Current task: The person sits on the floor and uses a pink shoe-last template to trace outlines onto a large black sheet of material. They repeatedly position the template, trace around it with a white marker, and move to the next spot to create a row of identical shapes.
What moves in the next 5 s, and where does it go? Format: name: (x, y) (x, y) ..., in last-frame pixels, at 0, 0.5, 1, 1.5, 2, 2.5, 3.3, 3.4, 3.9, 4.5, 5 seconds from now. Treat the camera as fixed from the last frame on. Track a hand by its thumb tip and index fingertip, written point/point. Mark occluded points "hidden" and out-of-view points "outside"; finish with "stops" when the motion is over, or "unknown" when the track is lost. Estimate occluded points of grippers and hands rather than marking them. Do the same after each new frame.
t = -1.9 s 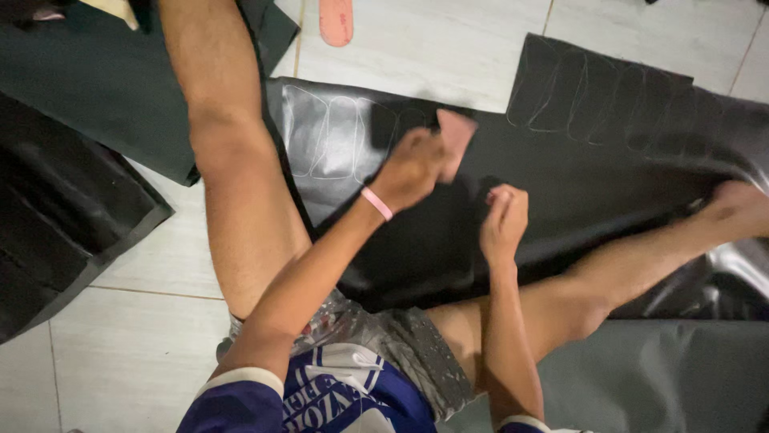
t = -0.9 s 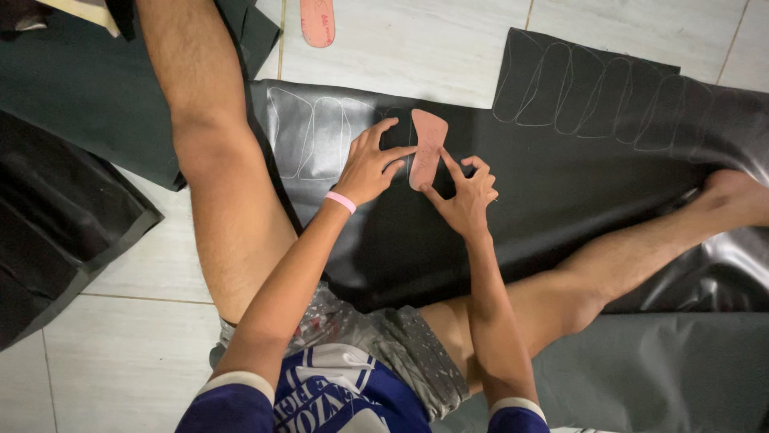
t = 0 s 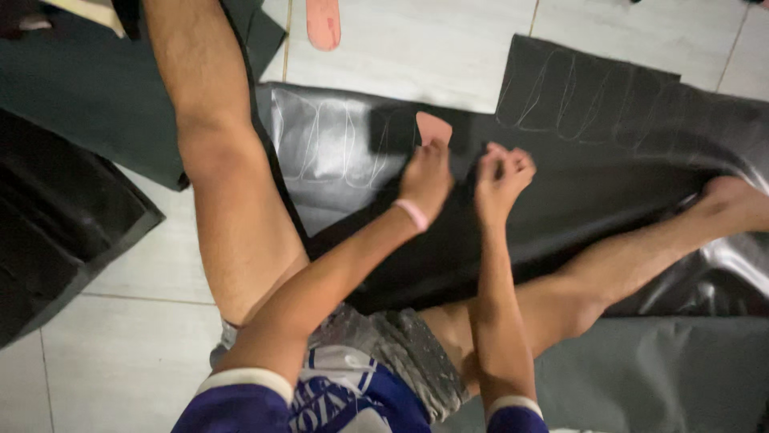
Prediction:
pink shoe template: (433, 135) (430, 145) (427, 142) (446, 146) (445, 151) (472, 160) (458, 161) (458, 161) (460, 156) stops
thin white marker pen: hidden hidden hidden (462, 159) (445, 197) (506, 187) hidden hidden hidden hidden hidden
left hand: (444, 158)/(441, 133) (425, 193)/(434, 172) (435, 185)/(443, 162) (434, 163)/(443, 145) (426, 177)/(447, 134) (459, 186)/(467, 181) (436, 174)/(448, 159) (435, 175)/(448, 161) (448, 182)/(452, 150) (443, 198)/(455, 175) (483, 182)/(469, 164)
right hand: (474, 156)/(485, 141) (433, 199)/(422, 193) (438, 124)/(427, 112) (479, 175)/(466, 163) (460, 204)/(449, 194) (507, 196)/(508, 190) (448, 201)/(472, 164) (447, 202)/(471, 164) (467, 187)/(489, 161) (454, 202)/(442, 197) (503, 141)/(485, 128)

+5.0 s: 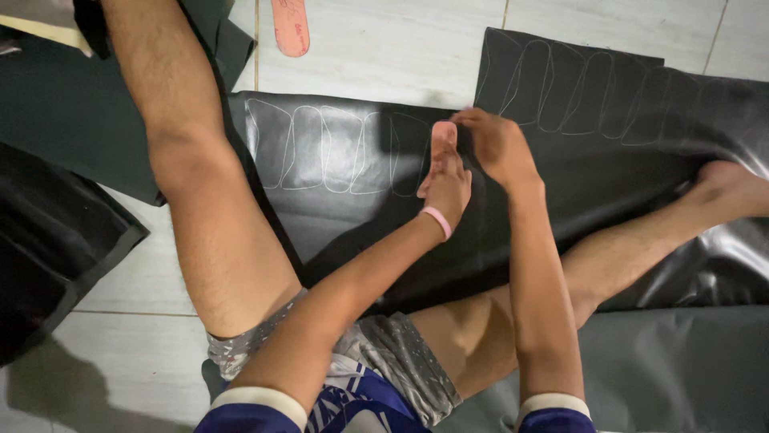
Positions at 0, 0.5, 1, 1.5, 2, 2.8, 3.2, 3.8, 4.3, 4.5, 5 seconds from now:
pink shoe template: (442, 147) (449, 153) (448, 152) (446, 153) (465, 144) (479, 154) (476, 152) (475, 150) (473, 151) (470, 152) (474, 145)
thin white marker pen: hidden (446, 194) (433, 193) (440, 195) (502, 171) hidden hidden hidden hidden hidden hidden
left hand: (466, 172)/(452, 155) (436, 165)/(453, 139) (428, 177)/(446, 139) (425, 179)/(445, 139) (459, 130)/(453, 109) (442, 169)/(458, 155) (440, 168)/(456, 152) (463, 170)/(463, 145) (464, 191)/(473, 174) (467, 199)/(479, 183) (484, 186)/(489, 159)
right hand: (478, 130)/(459, 119) (463, 208)/(454, 200) (446, 210)/(438, 197) (456, 208)/(445, 196) (527, 187)/(514, 184) (464, 200)/(484, 159) (462, 199)/(481, 157) (465, 198)/(485, 158) (478, 197)/(466, 191) (478, 195)/(466, 192) (482, 140)/(475, 124)

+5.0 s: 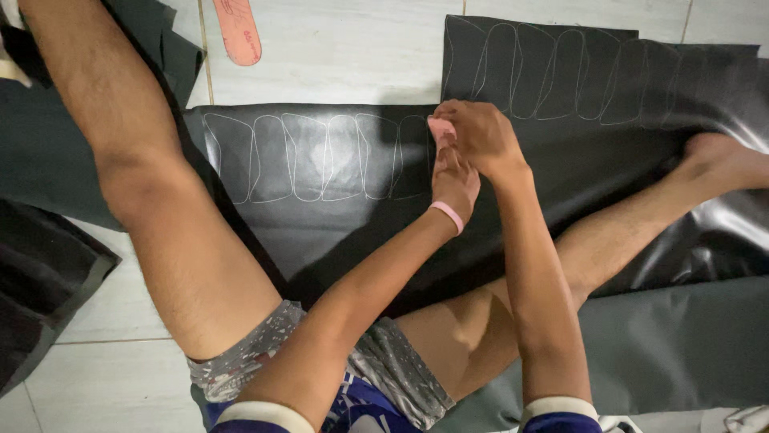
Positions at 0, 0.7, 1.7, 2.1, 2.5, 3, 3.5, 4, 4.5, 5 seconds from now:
pink shoe template: (441, 137) (456, 143) (494, 162) (463, 214) (463, 214) (463, 214) (493, 166) (495, 161) (494, 153) (494, 151)
left hand: (462, 175)/(464, 146) (453, 156)/(456, 137) (467, 190)/(476, 170) (431, 259)/(437, 228) (436, 231)/(433, 215) (412, 236)/(396, 215) (384, 127)/(368, 115) (400, 119)/(382, 109) (401, 122)/(380, 110) (459, 168)/(468, 152)
right hand: (449, 131)/(440, 115) (489, 167)/(478, 153) (649, 328)/(629, 331) (505, 368)/(514, 362) (501, 360)/(514, 356) (502, 348)/(523, 339) (485, 203)/(507, 158) (475, 201)/(499, 162) (478, 197)/(500, 153) (478, 199)/(502, 152)

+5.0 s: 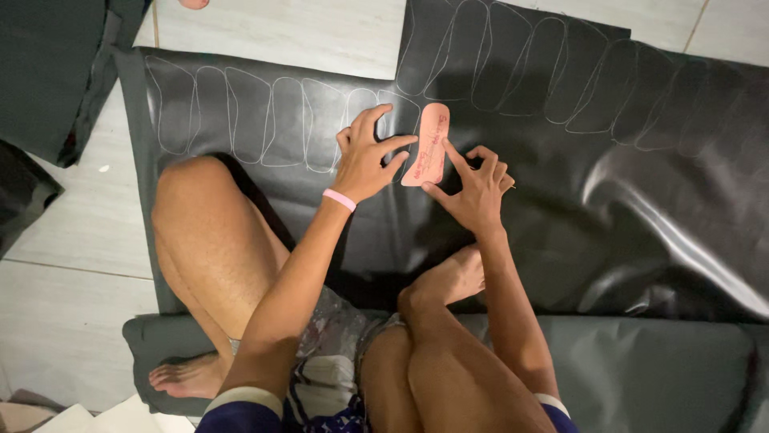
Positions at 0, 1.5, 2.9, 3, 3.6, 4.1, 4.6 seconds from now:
pink shoe template: (429, 146) (433, 142) (426, 152) (426, 151) (474, 155) (463, 153) (462, 152)
thin white marker pen: hidden hidden (428, 192) (442, 183) hidden hidden hidden
left hand: (404, 160)/(413, 145) (452, 188)/(446, 163) (408, 169)/(436, 143) (408, 169)/(433, 142) (464, 216)/(457, 202) (433, 169)/(448, 153) (432, 168)/(449, 151)
right hand: (424, 189)/(446, 146) (413, 192)/(409, 184) (452, 204)/(436, 194) (459, 197)/(450, 186) (486, 200)/(503, 174) (455, 195)/(477, 161) (454, 194)/(475, 162)

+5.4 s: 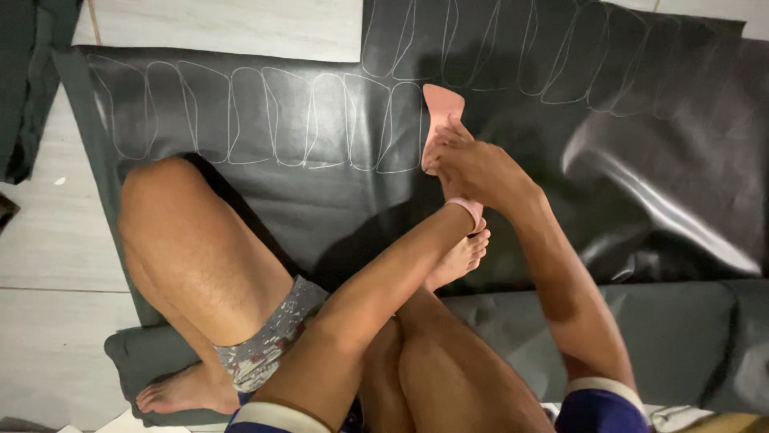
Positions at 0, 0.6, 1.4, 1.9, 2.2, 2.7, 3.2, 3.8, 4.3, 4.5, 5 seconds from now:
pink shoe template: (441, 120) (436, 129) (448, 132) (445, 131) (497, 116) (473, 147) (473, 140) (471, 141) (459, 140) (464, 137) (468, 135)
thin white marker pen: hidden hidden hidden (459, 165) (545, 166) hidden hidden hidden hidden hidden hidden
left hand: (463, 167)/(460, 131) (457, 159)/(456, 135) (435, 159)/(451, 124) (427, 151)/(441, 115) (486, 145)/(488, 138) (450, 164)/(463, 131) (446, 158)/(463, 130) (450, 161)/(461, 132) (457, 178)/(467, 154) (452, 176)/(463, 158) (460, 182)/(475, 160)
right hand: (443, 173)/(438, 168) (445, 113)/(438, 94) (471, 198)/(460, 181) (487, 185)/(474, 171) (556, 160)/(549, 159) (467, 187)/(494, 141) (466, 184)/(492, 139) (469, 182)/(493, 139) (532, 125)/(532, 121) (475, 179)/(463, 174) (473, 187)/(459, 179)

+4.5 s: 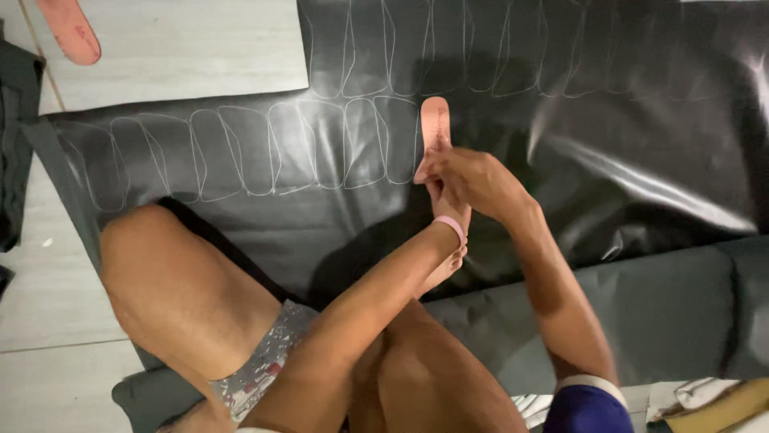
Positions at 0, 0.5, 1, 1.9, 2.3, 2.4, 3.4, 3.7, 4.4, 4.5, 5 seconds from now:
pink shoe template: (435, 132) (440, 129) (439, 117) (444, 136) (444, 135) (445, 134) (456, 141) (455, 140) stops
thin white marker pen: hidden hidden hidden (429, 180) (461, 169) (471, 156) hidden hidden hidden hidden hidden
left hand: (428, 172)/(437, 153) (437, 178)/(450, 154) (456, 140)/(446, 110) (429, 154)/(444, 113) (428, 160)/(444, 113) (427, 161)/(443, 115) (432, 155)/(433, 132) (432, 156)/(440, 133) (438, 165)/(438, 134) (444, 164)/(441, 131) (460, 184)/(470, 170)
right hand: (445, 174)/(433, 170) (443, 182)/(429, 176) (486, 102)/(470, 88) (447, 200)/(435, 184) (485, 182)/(471, 171) (494, 173)/(480, 163) (460, 184)/(478, 137) (459, 185)/(476, 140) (459, 182)/(475, 140) (463, 178)/(478, 137) (466, 182)/(455, 176)

